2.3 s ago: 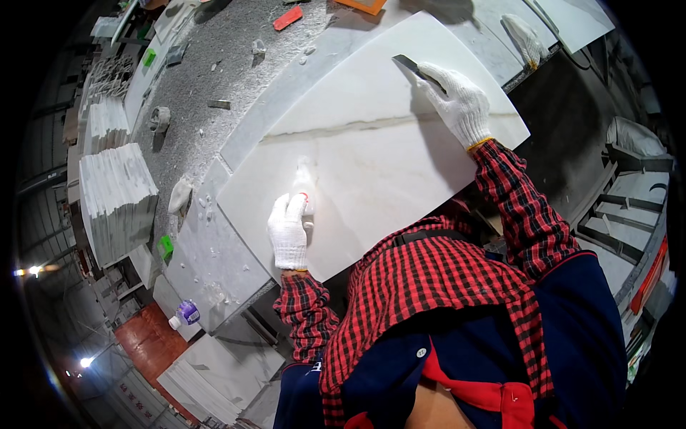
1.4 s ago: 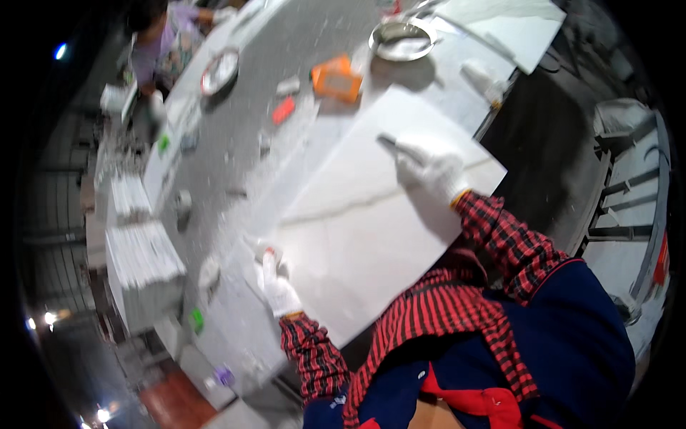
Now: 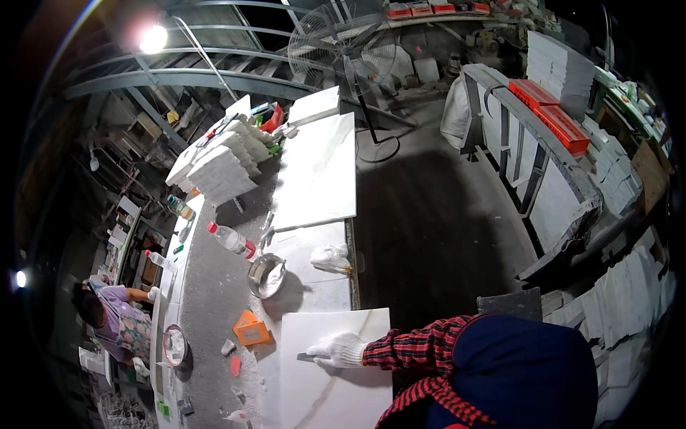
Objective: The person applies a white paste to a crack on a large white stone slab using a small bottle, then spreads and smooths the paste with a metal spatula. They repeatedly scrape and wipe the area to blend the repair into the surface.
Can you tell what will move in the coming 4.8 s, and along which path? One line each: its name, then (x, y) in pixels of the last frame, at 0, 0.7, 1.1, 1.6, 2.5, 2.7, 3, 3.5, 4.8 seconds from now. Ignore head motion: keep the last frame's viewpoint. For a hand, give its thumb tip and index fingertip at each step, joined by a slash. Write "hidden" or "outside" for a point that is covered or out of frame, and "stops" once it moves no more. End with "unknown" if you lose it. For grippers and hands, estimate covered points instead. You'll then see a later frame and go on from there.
flat metal spatula: (308, 357) (288, 276) (281, 279) (284, 275) (293, 406) (286, 353) (289, 354) stops
left hand: (255, 425)/(242, 426) outside outside outside outside outside outside outside outside
right hand: (316, 359)/(308, 351) (298, 268)/(294, 269) (284, 273)/(281, 271) (286, 277)/(282, 278) (308, 394)/(297, 395) (299, 345)/(289, 344) (301, 345)/(291, 344) (301, 348)/(292, 347) (300, 354)/(292, 350)

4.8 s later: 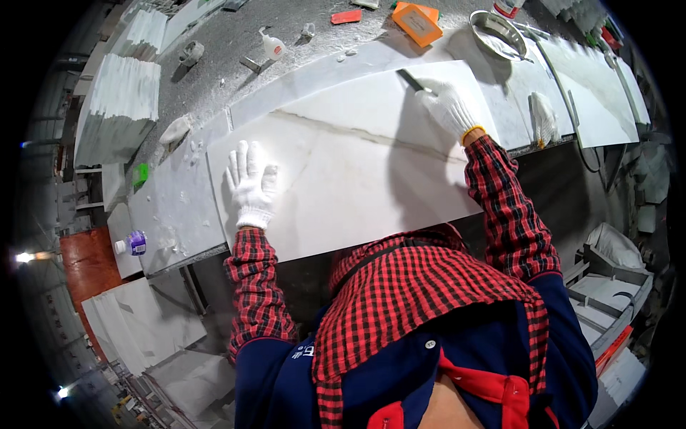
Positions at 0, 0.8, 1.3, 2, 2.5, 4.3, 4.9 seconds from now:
flat metal spatula: (412, 82) (315, 139) (309, 136) (287, 182) (314, 134) (315, 144) (303, 136)
left hand: (274, 166)/(252, 143) (252, 161)/(238, 142) (252, 160)/(239, 141) (238, 162)/(219, 147) (242, 178)/(226, 158) (248, 175)/(233, 155) (251, 176)/(235, 155)
right hand: (421, 92)/(418, 80) (328, 159)/(320, 134) (329, 156)/(318, 138) (297, 199)/(291, 176) (328, 154)/(317, 129) (320, 163)/(321, 143) (318, 156)/(322, 142)

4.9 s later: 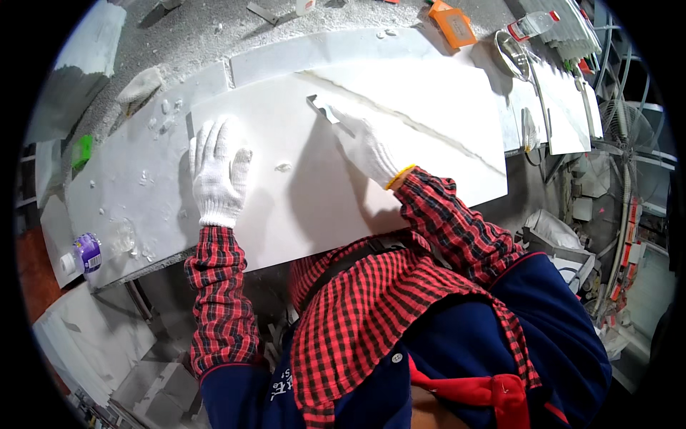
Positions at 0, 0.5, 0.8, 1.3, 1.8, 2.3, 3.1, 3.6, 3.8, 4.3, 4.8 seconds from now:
flat metal spatula: (318, 106) (268, 174) (326, 128) (308, 114) (399, 104) (401, 101) (302, 171) (398, 151) (469, 112) (512, 65) hidden
left hand: (249, 148)/(229, 119) (257, 166)/(224, 137) (241, 195)/(211, 171) (236, 210)/(208, 190) (368, 208)/(361, 167) (206, 155)/(181, 137) (313, 177)/(306, 179) (345, 199)/(341, 204) (345, 189)/(343, 201) (279, 225)/(282, 233) (217, 267)/(190, 267)
right hand: (339, 132)/(338, 116) (289, 202)/(277, 171) (340, 156)/(335, 132) (333, 135)/(324, 117) (404, 130)/(404, 110) (407, 128)/(408, 109) (328, 208)/(318, 175) (403, 178)/(409, 146) (474, 138)/(473, 116) (521, 69)/(513, 64) (526, 129)/(521, 118)

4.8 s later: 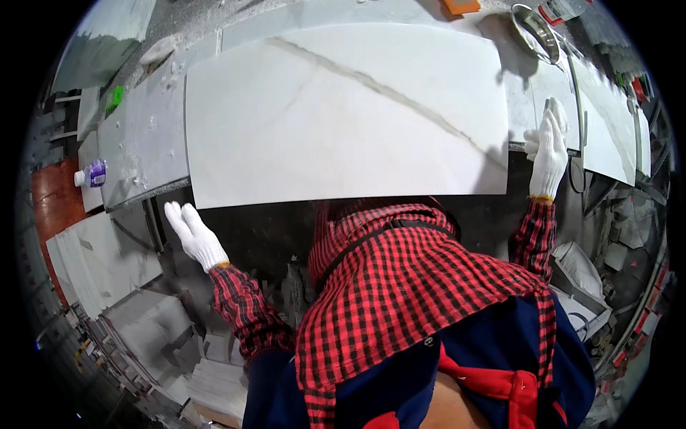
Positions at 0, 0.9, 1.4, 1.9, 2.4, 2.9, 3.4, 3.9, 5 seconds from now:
flat metal spatula: hidden hidden hidden hidden hidden (536, 54) (529, 54) (531, 53) (305, 137)
large white veined stone slab: (348, 113) (346, 114) (351, 110) (359, 115) (359, 115) (359, 115) (359, 115) (359, 115) (368, 91)
left hand: (184, 206)/(169, 203) (195, 186)/(183, 182) (335, 166)/(324, 142) (178, 218)/(180, 213) (189, 212)/(192, 207) (189, 215)/(192, 213) (189, 216)/(192, 213) (194, 208)/(202, 199) (229, 170)/(232, 162)
right hand: (548, 123)/(546, 112) (519, 159)/(521, 150) (515, 161)/(521, 149) (539, 140)/(543, 128) (539, 67)/(556, 71) (543, 67)/(541, 60) (540, 65)/(535, 58) (543, 67)/(536, 58) (346, 139)/(328, 130)

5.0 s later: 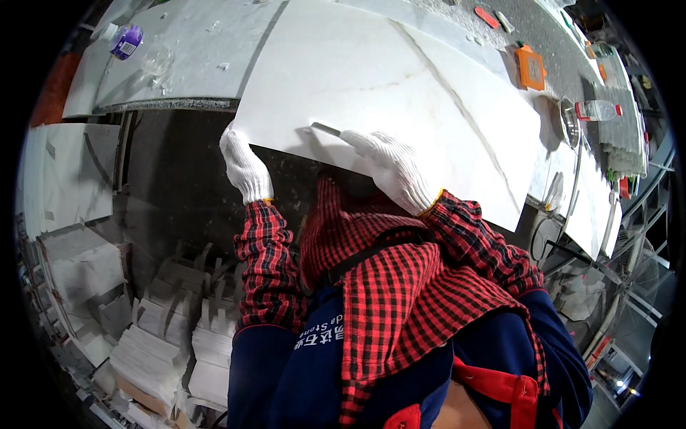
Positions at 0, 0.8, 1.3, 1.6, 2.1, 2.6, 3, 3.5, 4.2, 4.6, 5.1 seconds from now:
flat metal spatula: (327, 130) (318, 131) (437, 117) (533, 166) (532, 167) (528, 165) stops
left hand: (231, 132)/(236, 123) (228, 127)/(235, 119) (227, 124)/(233, 116) (214, 135)/(228, 123) (220, 129)/(234, 117) (194, 153)/(206, 158) (187, 159)/(210, 163) (193, 149)/(170, 142) outside outside outside
right hand: (367, 148)/(352, 133) (349, 154)/(340, 139) (455, 151)/(452, 132) (528, 185)/(532, 175) (530, 186)/(532, 177) (528, 186)/(530, 179) (529, 187)/(531, 179) (528, 191)/(531, 182) (528, 190)/(535, 181) (523, 190)/(529, 185) (522, 188)/(528, 182)

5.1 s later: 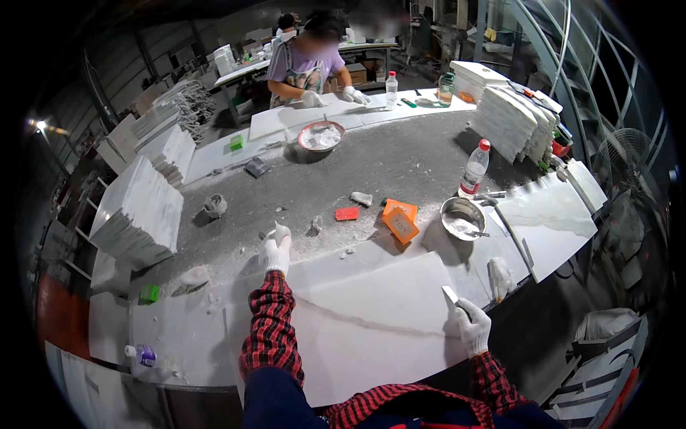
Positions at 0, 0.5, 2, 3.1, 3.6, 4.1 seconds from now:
small white squeeze bottle: (281, 232) (212, 338) (289, 414) (290, 413) (231, 398) (196, 335)
flat metal spatula: (451, 295) (421, 295) (343, 295) stops
left hand: (286, 239)/(277, 238) (219, 335)/(218, 332) (290, 416)/(295, 417) (289, 416)/(294, 416) (237, 400)/(232, 392) (204, 332)/(202, 338)
right hand: (459, 311)/(462, 301) (434, 310)/(433, 299) (358, 303)/(356, 294) stops

